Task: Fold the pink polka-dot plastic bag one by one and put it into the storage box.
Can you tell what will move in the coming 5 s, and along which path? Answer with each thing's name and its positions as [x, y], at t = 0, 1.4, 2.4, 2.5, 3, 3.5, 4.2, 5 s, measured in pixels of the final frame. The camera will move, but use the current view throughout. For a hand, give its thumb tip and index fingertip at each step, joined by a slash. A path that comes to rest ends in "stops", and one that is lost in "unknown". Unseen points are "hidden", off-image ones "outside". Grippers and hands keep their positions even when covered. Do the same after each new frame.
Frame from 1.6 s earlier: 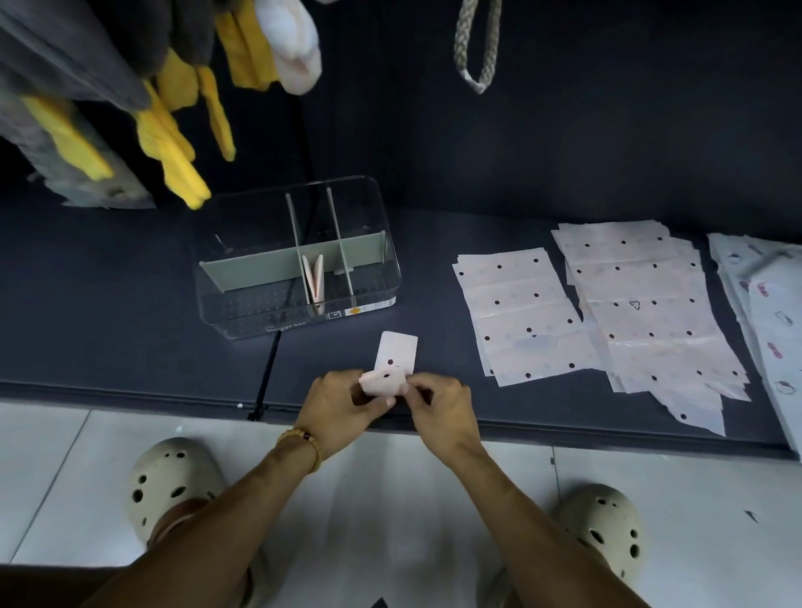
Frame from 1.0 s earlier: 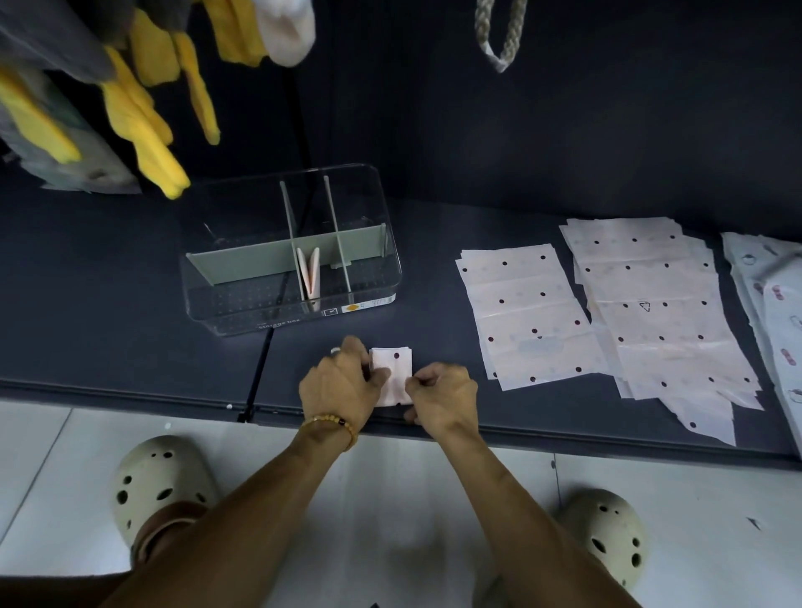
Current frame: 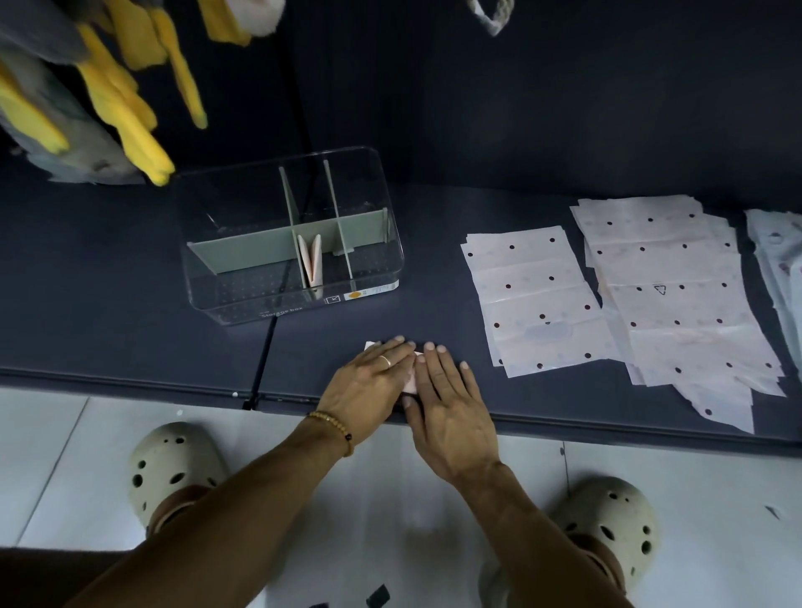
pink polka-dot plastic bag: [403, 370] [370, 295] [330, 242] [330, 239] [328, 245] [322, 255] [330, 260] [330, 260]
pink polka-dot plastic bag: [535, 300] [535, 300] [535, 300] [535, 300] [535, 300] [535, 300] [531, 304] [432, 342]
left hand: [394, 386]/[410, 353] [330, 275]/[318, 267] [297, 265]/[299, 270] [293, 265]/[296, 270] [300, 266]/[310, 264] [297, 272]/[305, 268] [489, 329]/[488, 310] [385, 356]/[392, 365]
right hand: [411, 393]/[423, 358] [395, 301]/[390, 303] [352, 247]/[353, 252] [349, 246]/[352, 252] [322, 264]/[313, 268] [323, 256]/[323, 250] [559, 366]/[572, 346] [475, 403]/[450, 390]

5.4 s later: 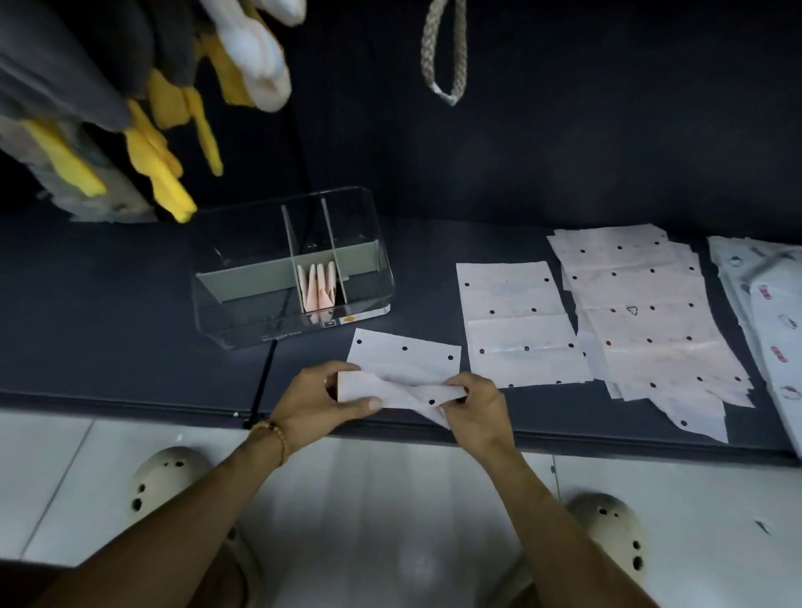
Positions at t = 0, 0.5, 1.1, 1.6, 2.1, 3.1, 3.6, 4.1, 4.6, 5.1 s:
pink polka-dot plastic bag: [401, 376] [402, 380] [397, 379] [397, 380] [393, 378] [396, 368] [394, 371] [396, 370] [389, 369] [383, 381]
left hand: [376, 404]/[366, 379] [362, 367]/[338, 392] [368, 384]/[348, 375] [359, 393]/[361, 367] [372, 415]/[377, 376] [370, 382]/[379, 367] [348, 368]/[338, 380] [346, 392]/[362, 366] [346, 395]/[358, 368] [361, 426]/[353, 397]
right hand: [449, 403]/[440, 388] [439, 367]/[449, 380] [436, 371]/[455, 365] [430, 369]/[454, 368] [387, 397]/[401, 361] [424, 399]/[434, 371] [438, 349]/[446, 357] [437, 345]/[448, 349] [368, 401]/[379, 357] [420, 404]/[422, 379]

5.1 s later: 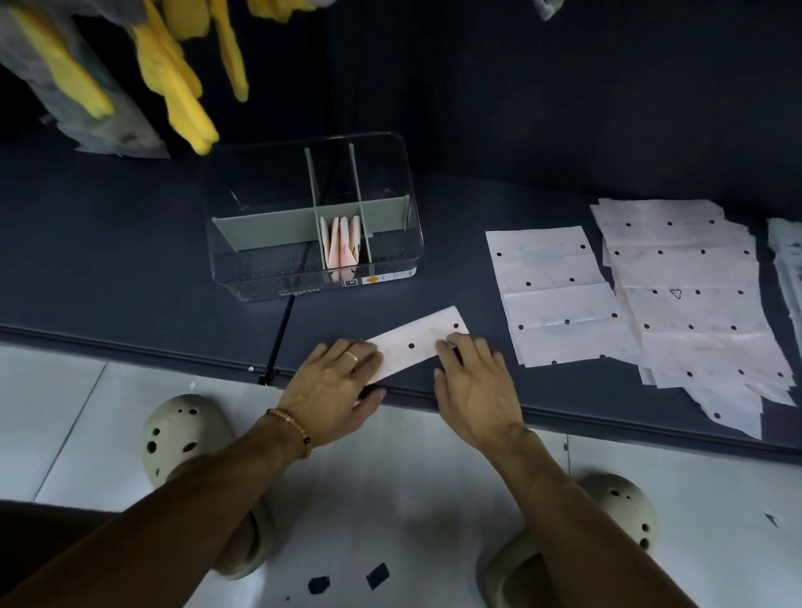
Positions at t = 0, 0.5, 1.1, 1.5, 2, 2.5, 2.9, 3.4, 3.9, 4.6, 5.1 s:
pink polka-dot plastic bag: [403, 347] [411, 343] [411, 345] [422, 351] [436, 354] [426, 351] [430, 353] [397, 300] [392, 246] [340, 237] [350, 240]
left hand: [380, 392]/[372, 362] [395, 363]/[392, 369] [407, 336]/[388, 351] [410, 346]/[417, 330] [420, 355]/[422, 339] [405, 336]/[419, 310] [421, 323]/[428, 320] [378, 282]/[372, 267] [353, 279]/[336, 262] [336, 272]/[325, 250] [387, 274]/[385, 263]
right hand: [441, 374]/[445, 348] [412, 380]/[410, 369] [431, 355]/[425, 355] [448, 348]/[442, 339] [426, 386]/[455, 340] [427, 387]/[455, 343] [426, 386]/[452, 341] [421, 297]/[412, 299] [408, 254]/[400, 253] [337, 241]/[343, 254] [517, 275]/[514, 273]

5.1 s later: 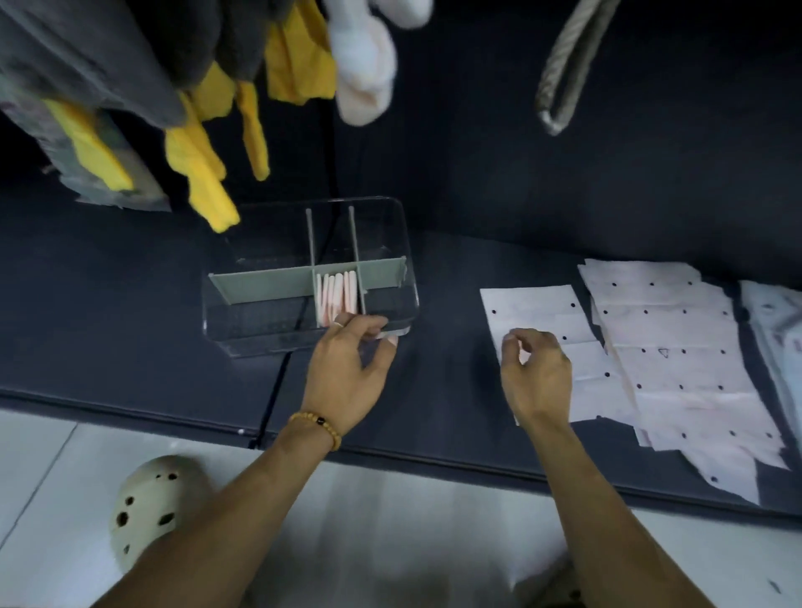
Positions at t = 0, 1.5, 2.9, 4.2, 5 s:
pink polka-dot plastic bag: [551, 345] [432, 413] [428, 400] [431, 388] [420, 400]
left hand: [389, 336]/[387, 324] [404, 462]/[396, 409] [407, 423]/[419, 391] [403, 406]/[419, 389] [377, 378]/[358, 383]
right hand: [515, 336]/[511, 334] [467, 425]/[472, 432] [478, 390]/[495, 398] [466, 413]/[461, 408] [469, 385]/[473, 395]

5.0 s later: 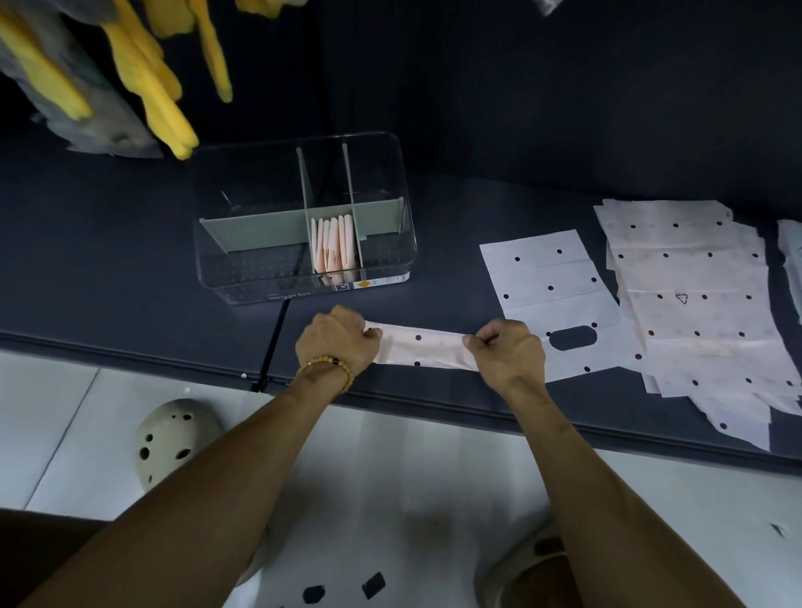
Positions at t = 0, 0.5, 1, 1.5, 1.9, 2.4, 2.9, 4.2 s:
left hand: [376, 325]/[358, 331] [349, 358]/[375, 336] [359, 360]/[375, 334] [379, 418]/[371, 382] [396, 384]/[392, 388] [401, 354]/[398, 363] [410, 356]/[423, 341] [417, 330]/[423, 296]
right hand: [469, 332]/[474, 342] [470, 330]/[487, 336] [405, 380]/[430, 331] [436, 396]/[439, 367] [418, 397]/[413, 386] [433, 357]/[430, 369] [447, 336]/[447, 338] [432, 392]/[451, 343]

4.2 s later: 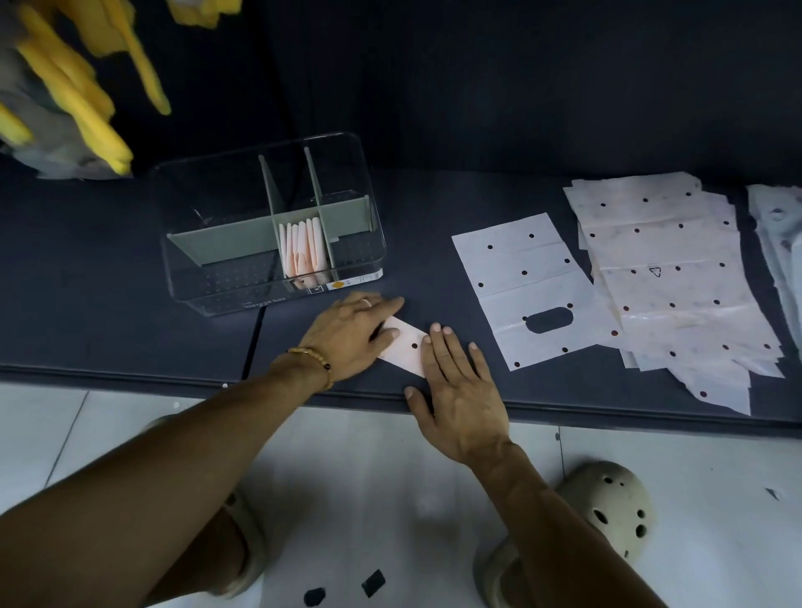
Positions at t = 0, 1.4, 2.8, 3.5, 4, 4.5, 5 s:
pink polka-dot plastic bag: [405, 345] [337, 229] [308, 241] [313, 249] stops
pink polka-dot plastic bag: [530, 288] [530, 288] [530, 288] [503, 300] [487, 320] [464, 333] [460, 331]
left hand: [393, 325]/[397, 291] [277, 251]/[282, 241] [292, 261]/[294, 231] [436, 330]/[439, 299] [453, 330]/[455, 335] [415, 341]/[419, 340] [417, 319]/[399, 326]
right hand: [411, 386]/[428, 336] [347, 246]/[343, 240] [308, 242]/[307, 259] [486, 351]/[488, 333] [485, 402]/[502, 342] [502, 346]/[504, 351] [511, 332]/[515, 344]

